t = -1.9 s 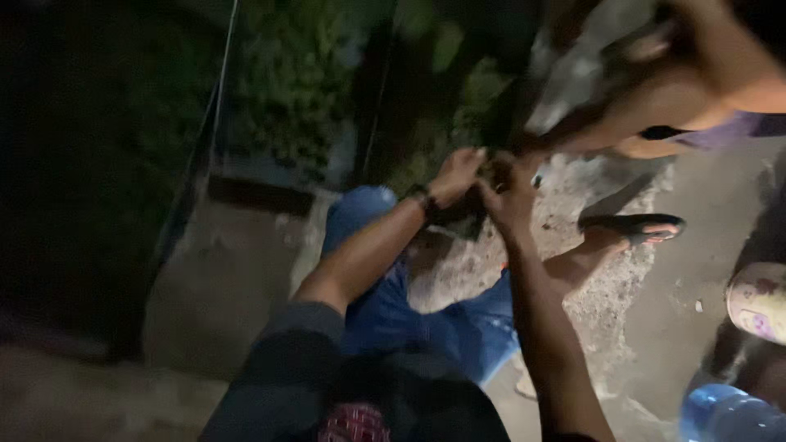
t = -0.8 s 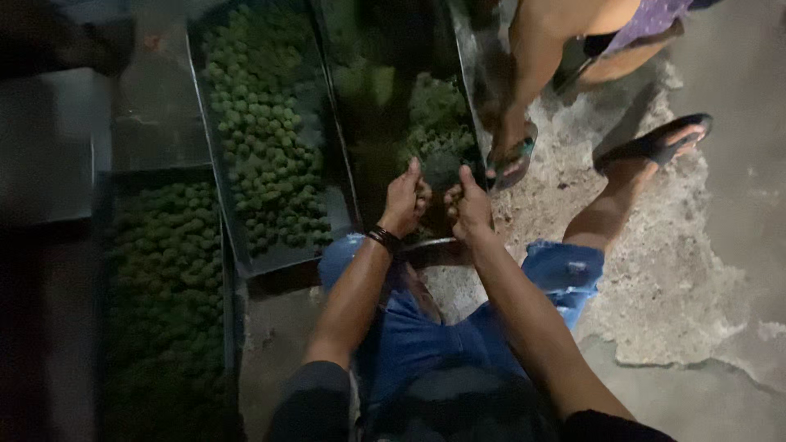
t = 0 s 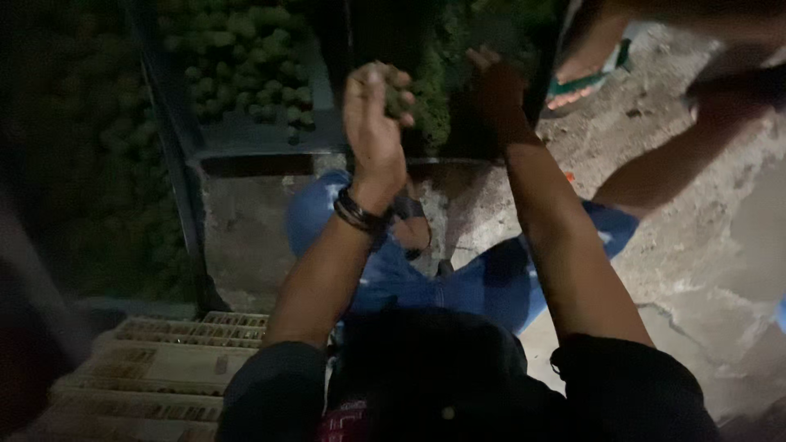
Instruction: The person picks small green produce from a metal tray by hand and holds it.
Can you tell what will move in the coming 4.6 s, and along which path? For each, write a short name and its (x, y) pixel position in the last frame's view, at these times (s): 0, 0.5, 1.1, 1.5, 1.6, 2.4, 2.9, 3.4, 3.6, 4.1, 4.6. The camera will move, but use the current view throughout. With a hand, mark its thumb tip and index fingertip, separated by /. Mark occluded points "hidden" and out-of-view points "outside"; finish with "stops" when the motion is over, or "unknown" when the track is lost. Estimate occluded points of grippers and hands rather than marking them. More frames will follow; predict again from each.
small green clump: (391, 95) (406, 91) (495, 123) (489, 126) (489, 126) (460, 132) (465, 123) (467, 124) (463, 137) (460, 152) (462, 146)
small green clump: hidden hidden hidden hidden hidden (522, 156) (518, 166) (549, 175) (537, 177) (528, 190) (522, 181)
left hand: (371, 77)/(388, 71) (394, 63)/(409, 69) (501, 91)/(498, 108) (506, 114)/(497, 115) (504, 111)/(496, 113) (451, 86)/(441, 128) (455, 95)/(464, 126) (465, 97)/(483, 98) (453, 96)/(451, 132) (438, 107)/(445, 144) (457, 109)/(458, 135)
right hand: (482, 81)/(487, 77) (456, 73)/(459, 62) (508, 122)/(515, 96) (501, 129)/(515, 109) (505, 124)/(516, 107) (558, 128)/(548, 149) (565, 130)/(537, 158) (595, 146)/(559, 161) (587, 146)/(551, 167) (578, 159)/(544, 183) (562, 150)/(533, 170)

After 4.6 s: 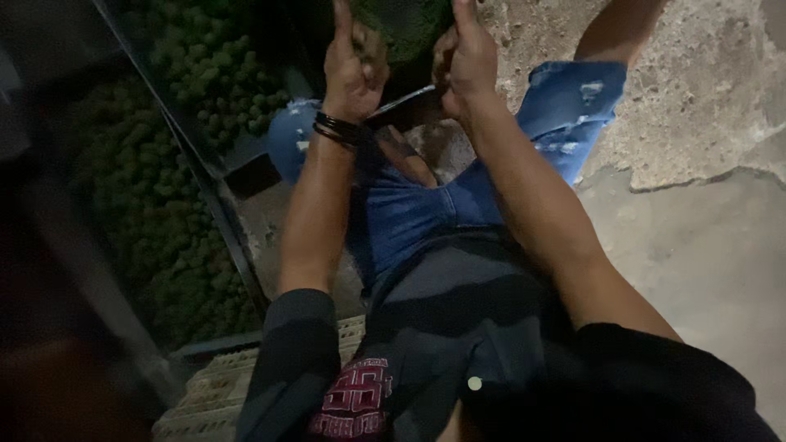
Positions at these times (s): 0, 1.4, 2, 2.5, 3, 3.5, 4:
small green clump: (368, 52) (384, 71) (383, 65) (386, 77) (414, 75) (404, 55) (403, 53)
small green clump: (447, 61) (457, 59) (462, 43) (461, 50) (473, 52) (472, 35) (458, 35)
left hand: (342, 15)/(360, 42) (372, 46)/(383, 54) (360, 25)/(379, 42) (361, 40)/(382, 53) (405, 46)/(410, 53) (395, 32)/(405, 26) (387, 27)/(396, 36)
right hand: (465, 7)/(454, 45) (466, 25)/(459, 36) outside/(463, 25) (473, 6)/(458, 32) (482, 6)/(471, 36) outside/(469, 15) outside/(458, 13)

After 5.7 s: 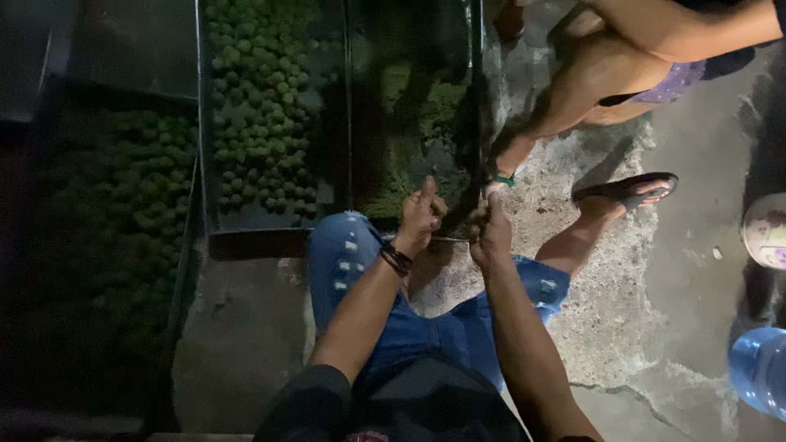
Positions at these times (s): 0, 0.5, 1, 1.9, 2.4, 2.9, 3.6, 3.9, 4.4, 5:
small green clump: (436, 209) (443, 215) (455, 212) (452, 200) (304, 170) hidden hidden hidden hidden hidden
small green clump: (479, 220) (491, 219) (487, 217) (487, 216) (441, 190) (450, 210) hidden hidden hidden hidden
left hand: (431, 183)/(438, 204) (449, 189)/(456, 199) (453, 190)/(455, 199) (443, 178)/(450, 191) (288, 159)/(313, 166) (258, 156)/(274, 143) (447, 213)/(437, 192) (437, 215)/(425, 202) (441, 202)/(427, 195) (457, 160)/(450, 141)
right hand: (496, 195)/(482, 207) (508, 194)/(494, 199) (502, 197)/(486, 202) (495, 199)/(489, 199) (443, 163)/(432, 175) (450, 191)/(446, 192) (429, 165)/(423, 165) (414, 166)/(406, 152) (416, 168)/(416, 157) (486, 173)/(483, 164)

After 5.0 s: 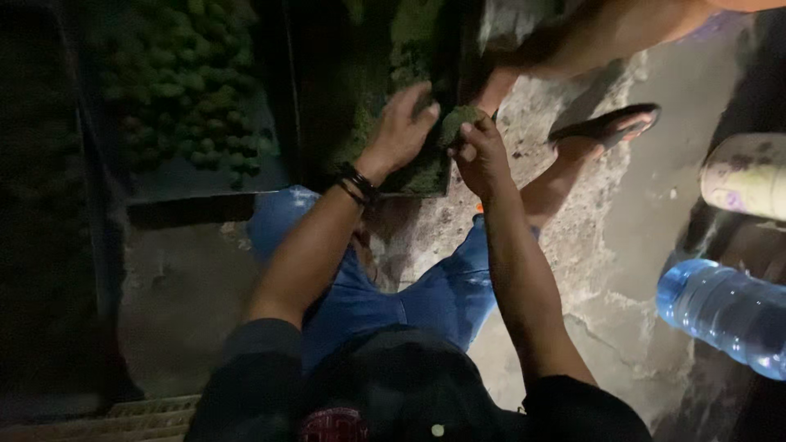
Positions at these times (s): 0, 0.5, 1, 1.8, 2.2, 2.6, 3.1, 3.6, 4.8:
crumbly green clump: (459, 124) (452, 150) (412, 138) (407, 131) (348, 100) (350, 103) (398, 127) (447, 141) (413, 149)
left hand: (436, 105)/(427, 81) (455, 168)/(463, 131) (425, 119)/(426, 119) (400, 97)/(415, 108) (329, 75)/(349, 67) (337, 81)/(356, 82) (394, 102)/(405, 106) (434, 121)/(437, 137) (421, 142)/(409, 141)
right hand: (467, 122)/(463, 110) (459, 142)/(455, 140) (465, 151)/(455, 142) (451, 139)/(447, 136) (431, 155)/(429, 160) (413, 148)/(419, 147) (411, 162)/(411, 156) (447, 149)/(456, 131) (442, 155)/(448, 143)

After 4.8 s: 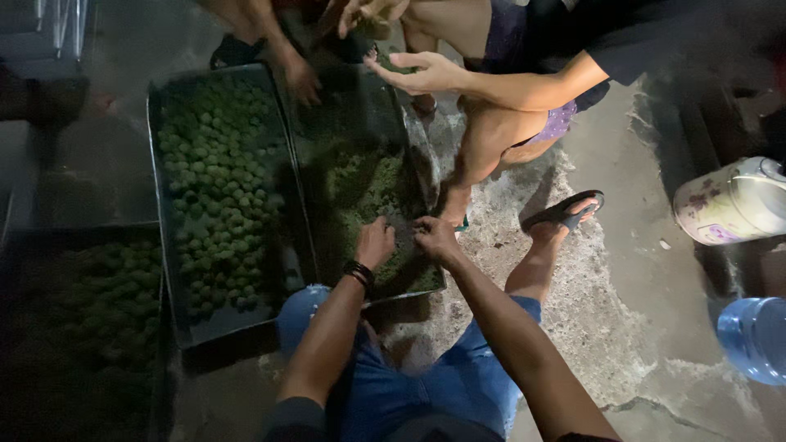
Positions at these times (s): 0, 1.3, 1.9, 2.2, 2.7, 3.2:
crumbly green clump: (388, 236) (412, 228) (410, 227) (388, 217) (411, 231) (422, 233)
left hand: (392, 228)/(383, 231) (414, 221)/(410, 229) (414, 225)/(410, 233) (390, 205)/(393, 205) (407, 213)/(407, 227) (422, 228)/(419, 233)
right hand: (413, 235)/(416, 225) (415, 228)/(417, 210) (415, 233)/(414, 207) (435, 219)/(432, 222) (415, 238)/(420, 230) (421, 237)/(423, 226)

